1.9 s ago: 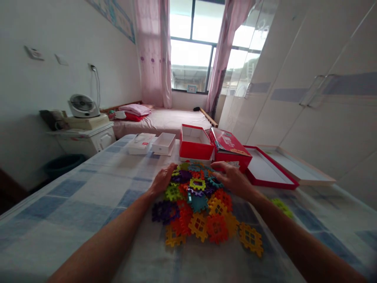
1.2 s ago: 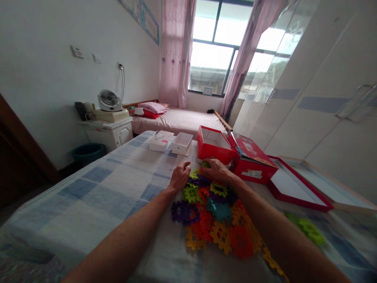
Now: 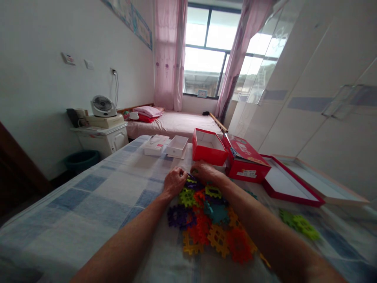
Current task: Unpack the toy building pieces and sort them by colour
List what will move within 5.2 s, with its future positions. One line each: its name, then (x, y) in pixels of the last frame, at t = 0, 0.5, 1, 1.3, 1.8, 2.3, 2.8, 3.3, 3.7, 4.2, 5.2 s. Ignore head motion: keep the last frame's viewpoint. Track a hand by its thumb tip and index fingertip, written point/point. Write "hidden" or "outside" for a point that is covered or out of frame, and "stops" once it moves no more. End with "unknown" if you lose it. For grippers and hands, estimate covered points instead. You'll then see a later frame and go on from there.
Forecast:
lime green building tile: hidden (199, 162) (196, 181) (197, 184) (199, 179) (217, 170) (298, 213) (285, 214) (285, 214) (285, 214) hidden
lime green frame tile: (213, 192) (213, 192) (213, 192) (213, 192) (213, 192) (213, 192) (213, 192) (213, 192) (214, 191) (204, 198) (187, 194)
left hand: (186, 172)/(186, 177) (190, 172)/(189, 174) (191, 174)/(192, 173) (189, 174)/(193, 170) (186, 173)/(189, 169) (188, 174)/(190, 171) (188, 175)/(187, 171) (187, 174)/(188, 171) (184, 170)/(187, 168) stops
right hand: (196, 175)/(192, 173) (203, 163)/(201, 161) (202, 182)/(193, 178) (201, 182)/(193, 181) (196, 185)/(191, 178) (218, 163)/(212, 162) (298, 202)/(289, 201) (288, 195)/(280, 191) (210, 199)/(208, 188) (205, 198)/(199, 198) (190, 200)/(183, 186)

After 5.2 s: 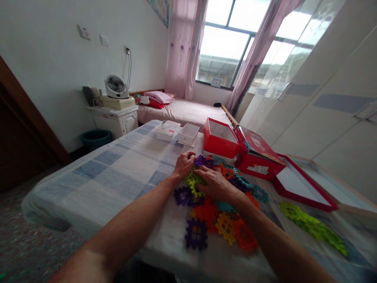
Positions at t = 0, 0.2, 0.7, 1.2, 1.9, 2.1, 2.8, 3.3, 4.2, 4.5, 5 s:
lime green frame tile: (195, 180) (195, 179) (205, 165) (272, 175) (322, 208) (319, 217) hidden hidden hidden hidden hidden
lime green lattice tile: (196, 187) (196, 184) (207, 168) (278, 180) (327, 216) (323, 225) hidden hidden hidden hidden hidden
purple square tile: hidden hidden hidden hidden (277, 207) (277, 207) (277, 201) (231, 173) hidden hidden (219, 170)
left hand: (194, 156)/(197, 155) (192, 154)/(194, 153) (192, 152)/(195, 154) (195, 152)/(195, 154) (197, 154)/(196, 156) (197, 154)/(196, 156) (195, 153)/(196, 156) (191, 151)/(194, 154) (190, 150)/(194, 154) (186, 148)/(192, 151) (183, 146)/(188, 149)
right hand: (198, 185)/(193, 172) (202, 182)/(194, 169) (214, 167)/(207, 156) (283, 180)/(267, 172) (330, 216)/(317, 202) (329, 223)/(315, 206) (279, 207)/(274, 195) (233, 175)/(232, 163) (199, 180)/(193, 173) (195, 178)/(187, 174) (188, 179)/(185, 179)

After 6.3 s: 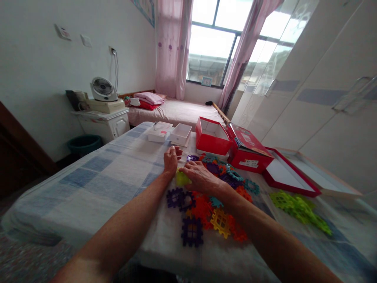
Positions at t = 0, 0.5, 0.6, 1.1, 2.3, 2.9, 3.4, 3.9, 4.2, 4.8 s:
lime green arch tile: (183, 178) (252, 174) (279, 187) (283, 201) hidden hidden hidden hidden hidden hidden
left hand: (173, 146)/(180, 148) (175, 146)/(181, 149) (175, 147)/(181, 150) (177, 147)/(182, 150) (185, 149)/(190, 154) stops
right hand: (186, 185)/(180, 174) (255, 186)/(251, 169) (277, 194)/(274, 178) (274, 200)/(268, 188) (207, 180)/(206, 175) (205, 185)/(206, 181) (208, 178)/(202, 173) (211, 179)/(206, 178) (209, 186)/(201, 178) (209, 188)/(201, 180)

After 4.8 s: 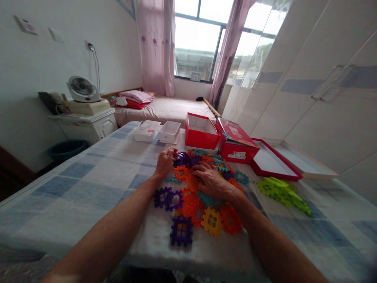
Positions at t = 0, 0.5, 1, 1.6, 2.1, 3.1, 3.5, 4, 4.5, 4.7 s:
lime green window tile: hidden (193, 177) (196, 172) (296, 185) (288, 191) hidden hidden hidden hidden hidden
lime green square tile: hidden hidden hidden (216, 176) (216, 176) (216, 176) (214, 177) (261, 171) (297, 180) (289, 185)
purple window tile: (181, 231) (181, 231) (181, 231) (181, 231) (181, 231) (164, 233) (170, 227) (176, 220) (182, 214) (182, 214)
yellow window tile: (211, 222) (211, 222) (211, 222) (211, 222) (211, 222) (207, 192) (208, 192) hidden hidden hidden
left hand: (174, 146)/(179, 152) (174, 146)/(178, 153) (174, 146)/(179, 152) (172, 148)/(176, 153) (172, 148)/(175, 153) (199, 200)/(208, 183) (191, 266)/(213, 232) (213, 227)/(221, 209) (196, 166)/(200, 158) (178, 151)/(182, 150)
right hand: (199, 184)/(191, 176) (203, 176)/(198, 173) (199, 169)/(199, 165) (301, 176)/(297, 176) (294, 202)/(292, 190) (223, 184)/(211, 169) (220, 183)/(211, 169) (262, 175)/(258, 165) (297, 183)/(295, 176) (291, 183)/(295, 174)

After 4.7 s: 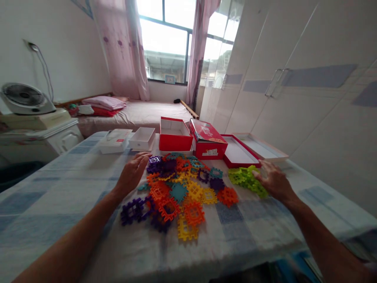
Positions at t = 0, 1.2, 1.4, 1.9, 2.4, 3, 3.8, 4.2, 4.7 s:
teal frame tile: (216, 173) (216, 173) (216, 173) (216, 173) (213, 170) (191, 169) (166, 176) (172, 175) (179, 172)
teal arch tile: hidden (165, 177) (165, 177) (165, 177) (165, 177) (165, 177) (164, 178) (169, 180) (176, 175)
left hand: (147, 158)/(154, 156) (148, 164)/(154, 166) (149, 164)/(155, 166) (147, 164)/(153, 168) (142, 160)/(148, 166) stops
right hand: (253, 170)/(256, 162) (219, 196)/(219, 182) (211, 203)/(211, 186) (166, 192)/(162, 180) (214, 172)/(213, 168) (195, 170)/(191, 168) (164, 183)/(166, 178) (172, 174)/(174, 171) (181, 170)/(180, 165)

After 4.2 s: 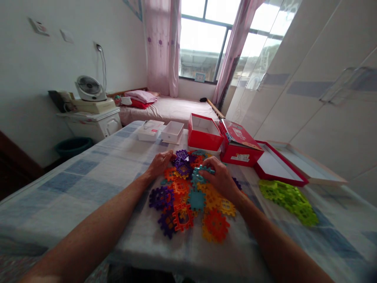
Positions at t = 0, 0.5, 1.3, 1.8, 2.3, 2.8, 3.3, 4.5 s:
teal frame tile: (202, 172) (208, 170) (197, 198) (198, 188) (196, 203) (200, 188) (217, 174) (215, 187)
teal arch tile: (199, 176) (206, 173) (195, 201) (197, 191) (195, 206) (198, 191) (212, 174) (207, 185)
orange lattice tile: hidden hidden hidden hidden hidden hidden (201, 185) (182, 163)
left hand: (173, 151)/(177, 159) (173, 151)/(177, 159) (174, 150)/(177, 159) (174, 151)/(177, 159) (173, 150)/(177, 159) (174, 151)/(177, 159) (173, 151)/(176, 159) (179, 154)/(182, 152)
right hand: (201, 171)/(203, 168) (210, 170)/(209, 164) (198, 194)/(203, 198) (202, 186)/(201, 184) (200, 204)/(190, 196) (204, 186)/(200, 187) (212, 169)/(207, 171) (209, 183)/(200, 183)

